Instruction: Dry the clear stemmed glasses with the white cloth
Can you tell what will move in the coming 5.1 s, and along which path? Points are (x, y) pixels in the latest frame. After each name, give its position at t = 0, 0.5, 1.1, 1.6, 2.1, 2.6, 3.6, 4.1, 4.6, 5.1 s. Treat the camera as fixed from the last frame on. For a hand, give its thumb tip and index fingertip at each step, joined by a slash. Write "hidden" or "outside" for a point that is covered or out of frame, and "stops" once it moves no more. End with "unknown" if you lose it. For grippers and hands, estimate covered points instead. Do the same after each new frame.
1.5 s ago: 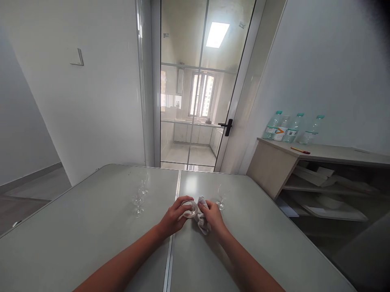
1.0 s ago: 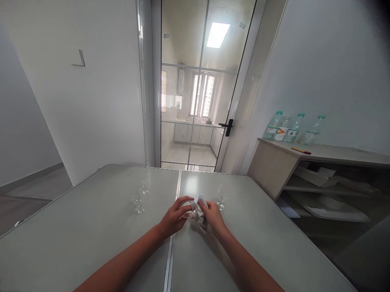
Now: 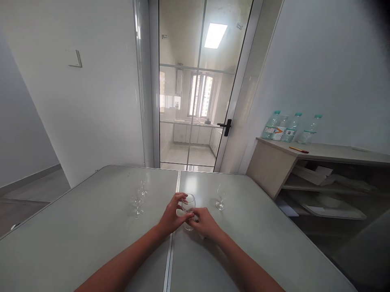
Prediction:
white cloth: (196, 219) (212, 223) (219, 218) (220, 217) (221, 215) (220, 213) (219, 213) (220, 214) (224, 220) (199, 224)
clear stemmed glass: (189, 209) (207, 204) (214, 198) (216, 196) (217, 194) stops
clear stemmed glass: (138, 205) (138, 205) (138, 205) (138, 205) (138, 205) (138, 205) (138, 205) (141, 199) (160, 198) (175, 210)
left hand: (192, 214)/(187, 199) (176, 195)/(172, 192) (161, 192)/(158, 193) (157, 192)/(155, 193) (155, 192)/(154, 193) (156, 191)/(155, 192) (146, 184)/(146, 176) (145, 190)/(151, 181) (160, 194)/(169, 192) (175, 208)/(183, 210)
right hand: (189, 219)/(186, 219) (204, 206)/(203, 207) (213, 201)/(213, 200) (215, 200)/(216, 197) (216, 198)/(217, 198) (217, 196)/(217, 197) (216, 198)/(216, 197) (216, 198)/(216, 197) (217, 203)/(220, 204) (186, 223)/(186, 202)

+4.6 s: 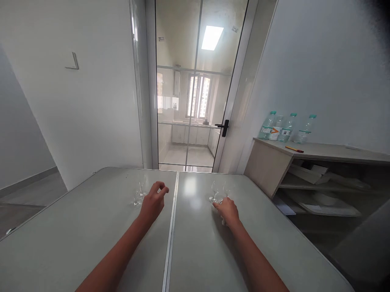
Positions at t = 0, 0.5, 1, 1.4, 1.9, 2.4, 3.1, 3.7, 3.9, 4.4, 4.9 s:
white cloth: (223, 221) (198, 225) (195, 240) (193, 240) (194, 224) (198, 208) (195, 206) (191, 209) (190, 211) (190, 212) (194, 211)
clear stemmed glass: (158, 200) (173, 211) (179, 213) (182, 213) (186, 205) (185, 204) (186, 209) (185, 207) (184, 209) stops
left hand: (159, 196)/(168, 193) (174, 209)/(182, 211) (194, 228)/(196, 228) (193, 224)/(194, 224) (188, 211)/(186, 195) (182, 210)/(183, 195) (181, 217)/(186, 202) (179, 213)/(182, 200) (179, 215)/(183, 200) (181, 215)/(185, 201) (181, 217)/(186, 202)
right hand: (216, 203)/(219, 205) (185, 224)/(185, 203) (181, 230)/(177, 206) (181, 226)/(179, 204) (188, 208)/(189, 194) (198, 207)/(200, 193) (196, 205)/(193, 201) (194, 217)/(187, 206) (194, 217)/(187, 211) (194, 216)/(187, 212) (195, 213)/(189, 212)

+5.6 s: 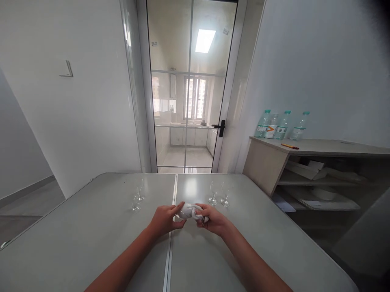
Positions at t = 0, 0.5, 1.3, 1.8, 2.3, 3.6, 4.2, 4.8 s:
clear stemmed glass: (185, 212) (184, 214) (186, 216) (186, 216) (189, 219) (185, 210) (186, 208) (187, 207)
left hand: (182, 219)/(185, 203) (188, 219)/(188, 217) (185, 224)/(187, 211) (185, 225)/(183, 214) (186, 230)/(183, 219) (183, 217)/(180, 206) (180, 213)/(181, 205) (184, 211)/(182, 207)
right hand: (194, 214)/(191, 212) (202, 215)/(189, 217) (196, 217)/(191, 217) (194, 221)/(185, 215) (196, 208)/(194, 212) (193, 206)/(186, 217) unknown

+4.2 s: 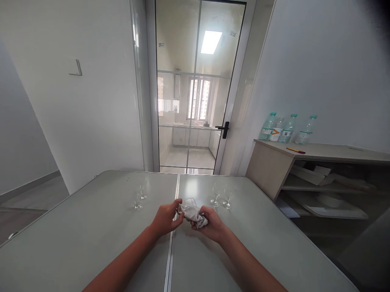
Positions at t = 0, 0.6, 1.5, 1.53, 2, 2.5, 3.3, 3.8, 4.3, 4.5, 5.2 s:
white cloth: (198, 215) (201, 211) (196, 223) (196, 223) (192, 216) (191, 220) (194, 225) (195, 214) (192, 220) (195, 223) (196, 220)
clear stemmed glass: (187, 208) (188, 208) (189, 217) (189, 217) (185, 208) (185, 207) (184, 208) (184, 208) (184, 208) (184, 208) (185, 211)
left hand: (181, 214)/(182, 206) (185, 212)/(183, 208) (187, 226)/(189, 211) (187, 225)/(188, 211) (184, 204)/(184, 200) (187, 208)/(183, 197) (185, 209)/(186, 200) (186, 213)/(185, 200) (184, 208)/(185, 199) (183, 207)/(186, 200) (185, 215)/(186, 200)

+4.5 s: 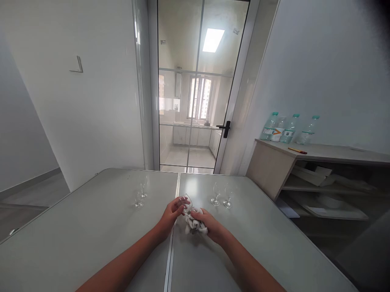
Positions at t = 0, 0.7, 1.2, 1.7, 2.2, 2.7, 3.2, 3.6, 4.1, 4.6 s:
white cloth: (195, 222) (196, 219) (191, 212) (199, 210) (205, 203) (197, 214) (196, 216) (199, 217) (201, 220) (200, 215)
left hand: (183, 205)/(187, 199) (186, 214)/(187, 199) (186, 212)/(185, 196) (184, 207)/(180, 193) (179, 201)/(174, 191) (181, 203)/(175, 191) (182, 204)/(176, 192) (184, 208)/(180, 193) stops
right hand: (191, 211)/(190, 217) (194, 206)/(189, 204) (193, 209)/(191, 211) (198, 203)/(195, 204) (207, 199)/(205, 198) (197, 205)/(195, 205) (198, 203)/(195, 207) (200, 202)/(197, 205) (202, 201)/(200, 208) (197, 214)/(192, 203)

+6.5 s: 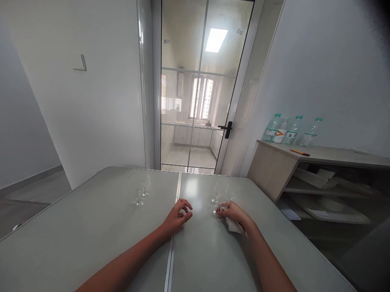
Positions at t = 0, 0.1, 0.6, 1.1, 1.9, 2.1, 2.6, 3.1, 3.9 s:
white cloth: (233, 225) (233, 225) (232, 224) (233, 224) (237, 237) (236, 236) (236, 236) (207, 237) (200, 237)
clear stemmed glass: (139, 196) (139, 196) (139, 196) (139, 196) (139, 196) (139, 196) (139, 194) (178, 202) (186, 206)
left hand: (193, 213)/(193, 212) (193, 213)/(193, 212) (193, 213)/(193, 212) (193, 213)/(193, 212) (171, 195)/(173, 192) (159, 189)/(162, 184) (145, 188)/(147, 182) (176, 196)/(180, 198) (182, 199)/(187, 197)
right hand: (220, 215)/(219, 215) (219, 214)/(220, 214) (219, 212)/(220, 212) (219, 212)/(220, 211) (223, 232)/(224, 231) (223, 232)/(224, 231) (223, 232)/(224, 231) (190, 227)/(188, 206) (190, 225)/(183, 220)

